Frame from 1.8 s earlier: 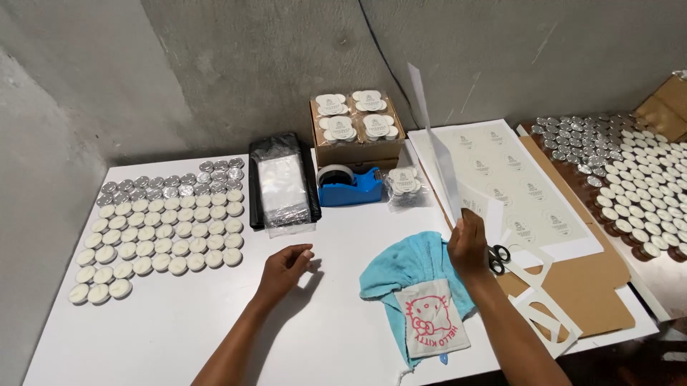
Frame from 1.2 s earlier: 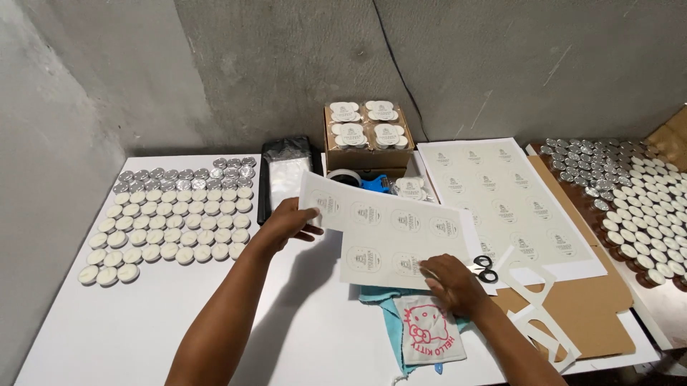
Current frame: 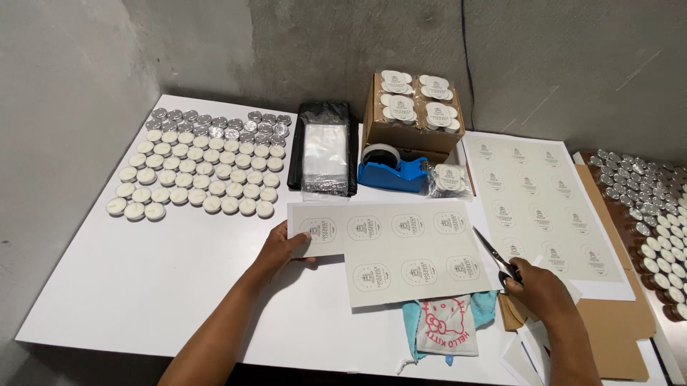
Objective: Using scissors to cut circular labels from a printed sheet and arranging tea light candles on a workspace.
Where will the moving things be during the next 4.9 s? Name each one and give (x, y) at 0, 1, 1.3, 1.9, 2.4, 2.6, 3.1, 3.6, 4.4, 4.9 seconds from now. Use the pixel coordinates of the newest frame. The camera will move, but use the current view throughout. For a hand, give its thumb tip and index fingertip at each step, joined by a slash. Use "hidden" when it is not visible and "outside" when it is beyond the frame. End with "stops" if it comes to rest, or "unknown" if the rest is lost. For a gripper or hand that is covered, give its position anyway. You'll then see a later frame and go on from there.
black-handled scissors: (501, 264) (356, 277) (359, 277) (359, 274) (360, 275) (359, 275) (361, 275) (361, 269) stops
left hand: (310, 234)/(312, 227) (316, 239)/(318, 233) (319, 240)/(320, 231) (321, 243)/(323, 232) (322, 243)/(323, 232) (321, 243)/(323, 233) (322, 245)/(324, 233) stops
right hand: (509, 283)/(513, 265) (358, 289)/(349, 294) (360, 290)/(350, 290) (358, 291)/(349, 285) (355, 294)/(350, 287) (356, 291)/(350, 287) (355, 293)/(349, 285) (359, 289)/(352, 279) (358, 287)/(352, 280) (358, 280)/(351, 270)

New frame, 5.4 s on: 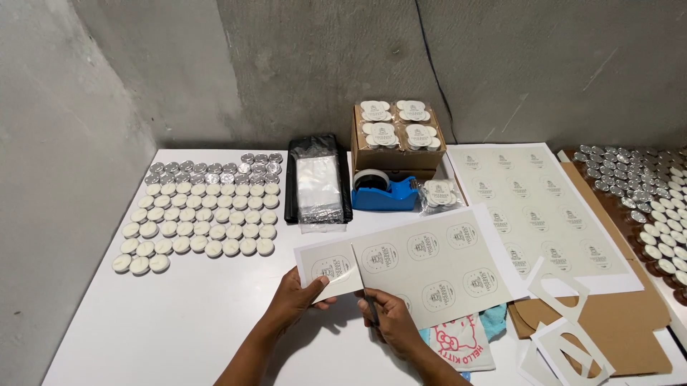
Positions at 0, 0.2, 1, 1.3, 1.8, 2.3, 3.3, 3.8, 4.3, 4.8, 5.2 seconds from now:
printed label sheet: (419, 269) (418, 269) (420, 268) (421, 268) (421, 268) (430, 268) (438, 266) (582, 183) (539, 216) stops
black-handled scissors: (364, 289) (363, 289) (364, 286) (364, 284) (363, 284) (360, 282) (544, 228) (616, 261) (613, 250) (410, 256) (377, 254)
single square printed label: hidden hidden hidden hidden hidden hidden (298, 262) (312, 263) (310, 244) (322, 231) (341, 260)
left hand: (327, 278)/(326, 266) (326, 278)/(325, 266) (327, 279)/(325, 266) (326, 279)/(325, 267) (326, 279)/(326, 267) (325, 277)/(321, 264) (292, 266)/(282, 252) (310, 272)/(298, 249) (305, 267)/(296, 233) (304, 242)/(306, 232) (318, 261)/(324, 251)
right hand: (360, 301)/(352, 293) (358, 303)/(351, 294) (359, 296)/(352, 287) (359, 295)/(352, 282) (356, 296)/(349, 279) (355, 297)/(351, 278) (518, 252)/(531, 236) (592, 268)/(617, 262) (587, 253)/(616, 257) (405, 270)/(404, 240) (365, 274)/(369, 255)

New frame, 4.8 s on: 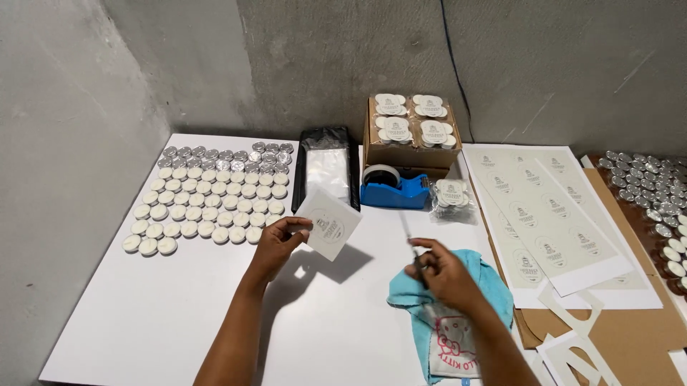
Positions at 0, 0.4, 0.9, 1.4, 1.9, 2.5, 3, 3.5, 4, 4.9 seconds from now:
black-handled scissors: (414, 255) (381, 250) (384, 249) (361, 273) (357, 274) (359, 274) stops
single square printed label: (326, 224) (344, 254) (337, 237) (318, 227) (332, 234) stops
left hand: (308, 233)/(311, 223) (321, 254)/(328, 244) (340, 249)/(335, 229) (325, 238)/(312, 221) (339, 247)/(325, 229) (343, 250)/(328, 231) stops
right hand: (408, 269)/(409, 239) (368, 270)/(373, 251) (373, 267)/(375, 248) (355, 290)/(354, 277) (350, 291)/(347, 277) (348, 293)/(350, 279) (350, 292)/(349, 279) (352, 289)/(354, 275) stops

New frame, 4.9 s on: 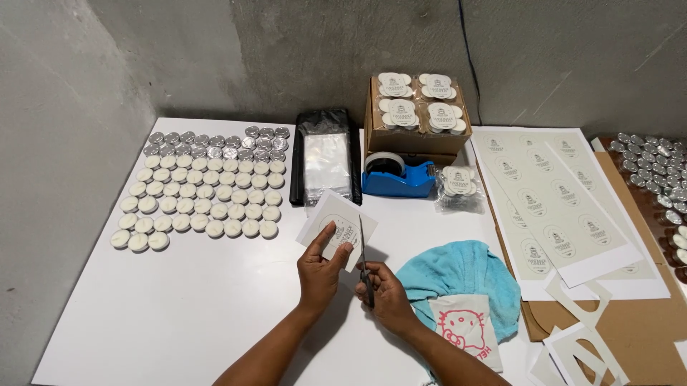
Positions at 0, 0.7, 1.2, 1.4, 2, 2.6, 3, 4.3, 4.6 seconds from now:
right hand: (357, 285)/(356, 268) (363, 284)/(360, 269) (366, 282)/(362, 266) (365, 282)/(363, 266) (372, 281)/(368, 262) stops

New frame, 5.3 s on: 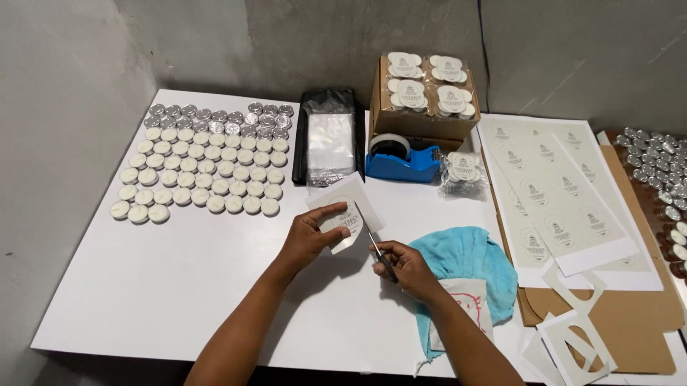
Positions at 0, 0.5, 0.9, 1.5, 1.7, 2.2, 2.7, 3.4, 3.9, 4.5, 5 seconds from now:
single square printed label: (345, 211) (344, 210) (348, 215) (348, 216) (350, 220) (352, 221) (352, 221) (357, 224) stops
left hand: (350, 234)/(345, 207) (350, 235)/(345, 207) (354, 237)/(351, 209) (351, 236)/(349, 209) (355, 241)/(353, 213) (357, 241)/(356, 212) (355, 240)/(354, 212) (360, 244)/(361, 215) (359, 244)/(360, 215) (357, 245)/(358, 216) (358, 250)/(362, 219)
right hand: (373, 268)/(372, 248) (371, 268)/(369, 248) (372, 267)/(370, 247) (371, 270)/(371, 248) (371, 267)/(371, 247) (371, 263)/(381, 248) (375, 261)/(378, 242) (374, 264)/(376, 232) stops

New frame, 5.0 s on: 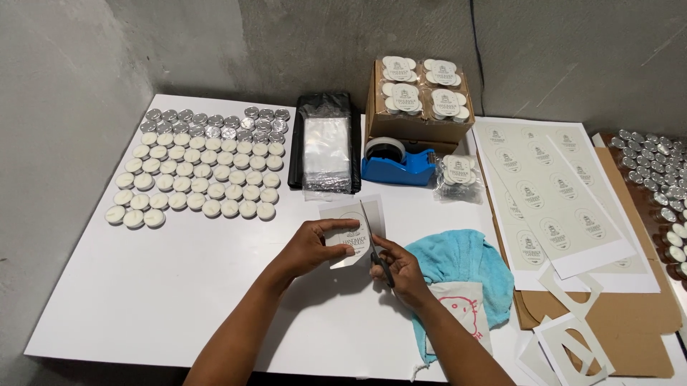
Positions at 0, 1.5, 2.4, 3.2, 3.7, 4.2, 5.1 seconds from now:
left hand: (354, 254)/(358, 223) (353, 253)/(352, 216) (354, 232)/(351, 248) (353, 230)/(347, 250) stops

